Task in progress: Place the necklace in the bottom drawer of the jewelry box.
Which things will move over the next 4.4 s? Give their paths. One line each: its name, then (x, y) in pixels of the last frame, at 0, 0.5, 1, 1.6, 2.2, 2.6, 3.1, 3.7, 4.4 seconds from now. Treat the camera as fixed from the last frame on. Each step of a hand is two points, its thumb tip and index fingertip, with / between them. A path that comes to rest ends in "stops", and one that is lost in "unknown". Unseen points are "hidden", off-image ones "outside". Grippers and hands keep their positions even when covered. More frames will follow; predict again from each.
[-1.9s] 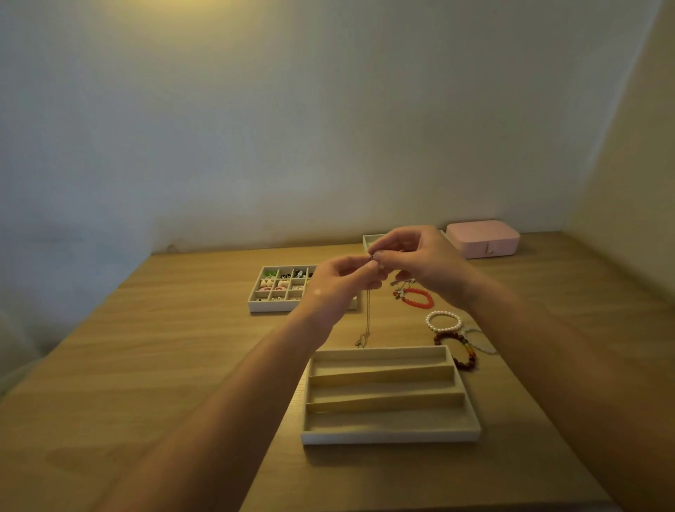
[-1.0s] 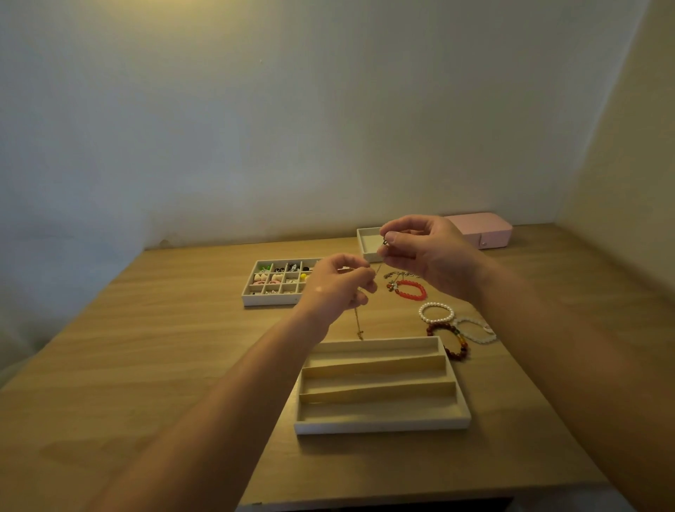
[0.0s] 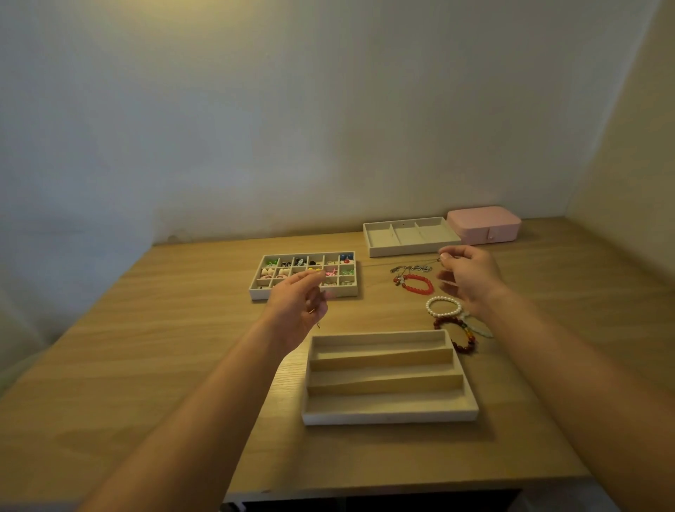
thin necklace with gold pendant: (374, 267) (369, 316) (358, 326) (363, 342) (376, 350) stops
left hand: (326, 277)/(326, 277) (316, 311)/(313, 302) (312, 305)/(303, 293) (327, 308)/(320, 296) (335, 324)/(336, 312) (329, 332)/(330, 322) (320, 332)/(331, 334) (313, 342)/(331, 345) (310, 340)/(327, 345)
right hand: (443, 259)/(437, 254) (448, 313)/(444, 311) (434, 335)/(431, 333) (431, 343)/(435, 338) (431, 329)/(431, 330) (420, 323)/(422, 320) (417, 318)/(413, 327) (435, 309)/(425, 331) (438, 317)/(433, 334)

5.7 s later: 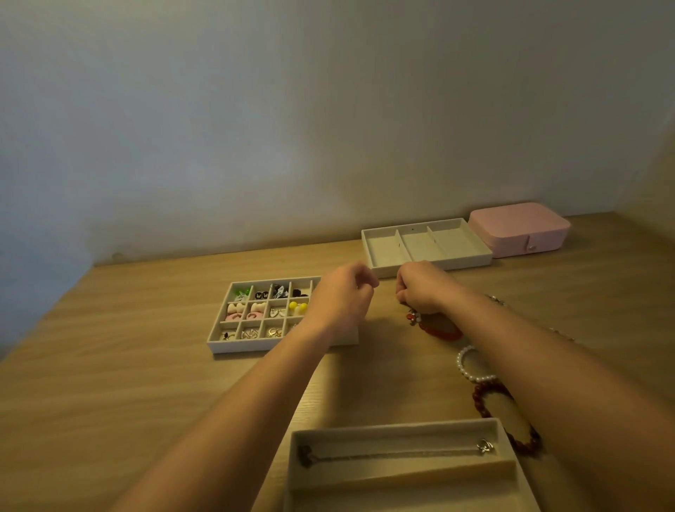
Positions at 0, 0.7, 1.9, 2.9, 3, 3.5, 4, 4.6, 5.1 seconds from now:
thin necklace with silver crescent pendant: hidden (415, 321) (433, 374) (358, 334) (358, 331) (349, 347) (369, 391) (372, 409) (375, 414)
left hand: (364, 285)/(378, 283) (423, 275)/(414, 260) (356, 282)/(400, 323) (283, 254)/(273, 300) (278, 253)/(272, 298) (242, 279)/(242, 316) (249, 322)/(250, 351) (250, 345)/(252, 371) (256, 363)/(267, 376)
right hand: (403, 294)/(401, 300) (406, 251)/(402, 253) (403, 257)/(366, 257) (421, 354)/(411, 333) (431, 361)/(411, 332) (435, 370)/(418, 332) (455, 407)/(439, 384) (489, 388)/(457, 359) (495, 433)/(461, 379)

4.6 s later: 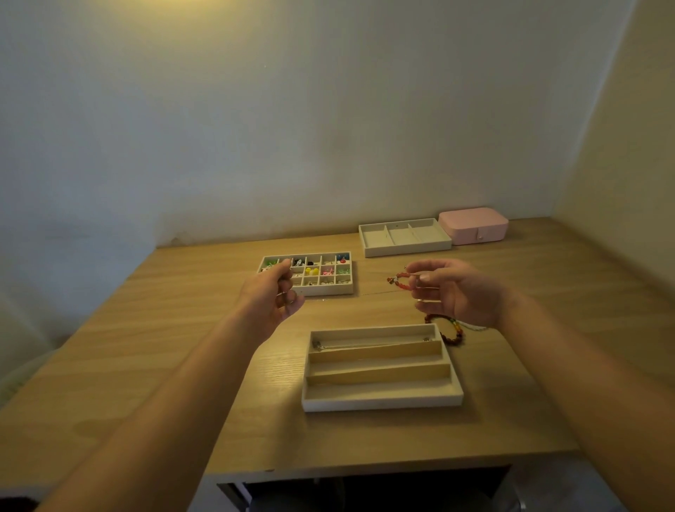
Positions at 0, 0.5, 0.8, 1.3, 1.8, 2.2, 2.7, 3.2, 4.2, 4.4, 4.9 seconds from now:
thin necklace with silver crescent pendant: (356, 292) (358, 298) (362, 305) (361, 308) (366, 311) (364, 315) (373, 334) (374, 348) (378, 365) (376, 366) (373, 368)
left hand: (291, 264)/(293, 275) (294, 273)/(300, 282) (300, 284)/(307, 288) (302, 292)/(309, 294) (304, 298)/(309, 299) (305, 302)/(305, 314) (314, 330)/(312, 329) (312, 344)/(316, 345) (331, 344)/(335, 340) (329, 346)/(337, 340) (315, 356)/(322, 347)
right hand: (416, 279)/(404, 272) (420, 306)/(409, 290) (423, 311)/(411, 301) (423, 310)/(417, 306) (433, 309)/(421, 295) (435, 312)/(425, 305) (436, 335)/(432, 333) (434, 350)/(430, 348) (430, 342)/(433, 344) (426, 340)/(428, 343) (421, 342)/(421, 345)

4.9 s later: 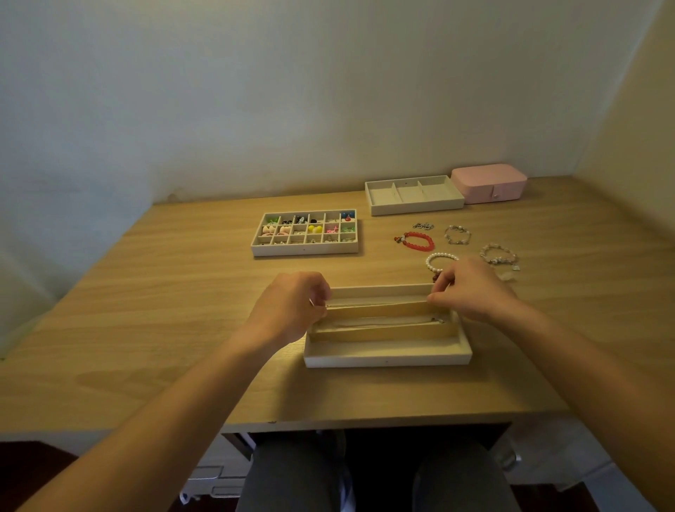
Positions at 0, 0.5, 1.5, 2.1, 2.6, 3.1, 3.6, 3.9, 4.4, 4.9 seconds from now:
silver chain necklace: (423, 226) (423, 226) (423, 226) (423, 226) (423, 226) (423, 226) (423, 226) (423, 226) (420, 226) (404, 213)
left hand: (321, 311)/(328, 302) (315, 314)/(335, 320) (327, 310)/(328, 301) (318, 310)/(323, 302) (321, 335)/(320, 329) (317, 324)/(323, 324) (347, 300)/(329, 289) (378, 235)/(370, 235) (400, 217)/(400, 218) (398, 211)/(394, 202)
right hand: (430, 299)/(430, 301) (433, 308)/(431, 318) (439, 314)/(433, 302) (444, 308)/(437, 308) (447, 322)/(442, 319) (450, 332)/(446, 325) (429, 273)/(441, 279) (434, 217)/(424, 216) (421, 225)/(423, 226) (406, 195)/(405, 196)

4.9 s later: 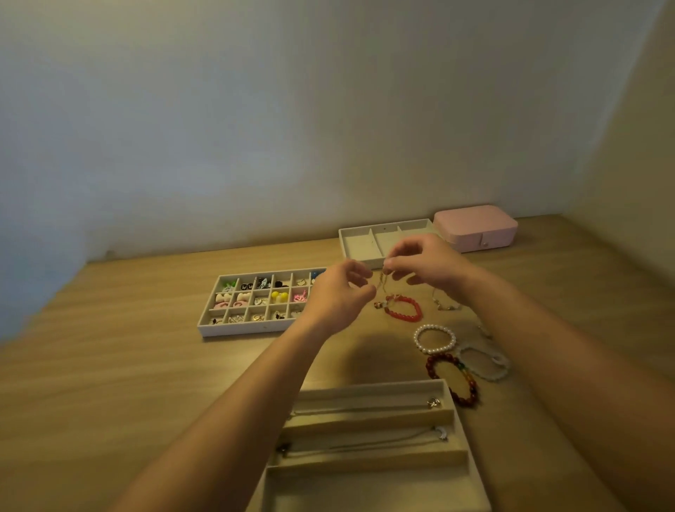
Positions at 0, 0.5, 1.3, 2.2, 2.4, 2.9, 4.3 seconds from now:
silver chain necklace: (383, 283) (364, 332) (363, 332) (366, 390) (370, 426) (368, 453) (368, 477)
left hand: (376, 283)/(371, 270) (365, 280)/(368, 282) (334, 319)/(328, 369) (265, 378)/(286, 393) (281, 438)/(283, 431) (284, 464)/(278, 473) (272, 478)/(291, 488)
right hand: (385, 263)/(384, 264) (371, 248)/(364, 250) (385, 274)/(390, 274) (443, 389)/(432, 363) (458, 427)/(452, 392) (452, 462)/(451, 459) (451, 471)/(445, 495)

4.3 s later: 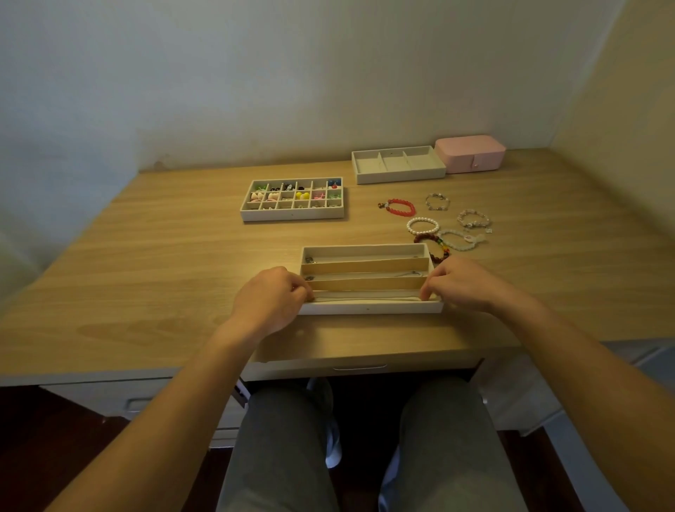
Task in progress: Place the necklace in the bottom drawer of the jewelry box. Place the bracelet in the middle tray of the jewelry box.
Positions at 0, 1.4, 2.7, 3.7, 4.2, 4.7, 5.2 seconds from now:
white tray with long tan dividers: (367, 279) (365, 283) (307, 277) (307, 277) (307, 277) (305, 277) (306, 232)
white grid tray of earrings: (294, 198) (294, 198) (295, 194) (292, 231) (291, 231) (292, 232) (297, 193)
left hand: (304, 281)/(315, 292) (298, 269)/(298, 269) (255, 182)/(253, 188) (234, 224)/(236, 222) (228, 228)/(235, 224) (230, 226)/(242, 229) (250, 183)/(256, 191)
right hand: (422, 288)/(416, 299) (424, 260)/(424, 270) (330, 180)/(328, 188) (346, 212)/(338, 213) (343, 215)/(342, 212) (340, 214)/(342, 213) (337, 172)/(340, 173)

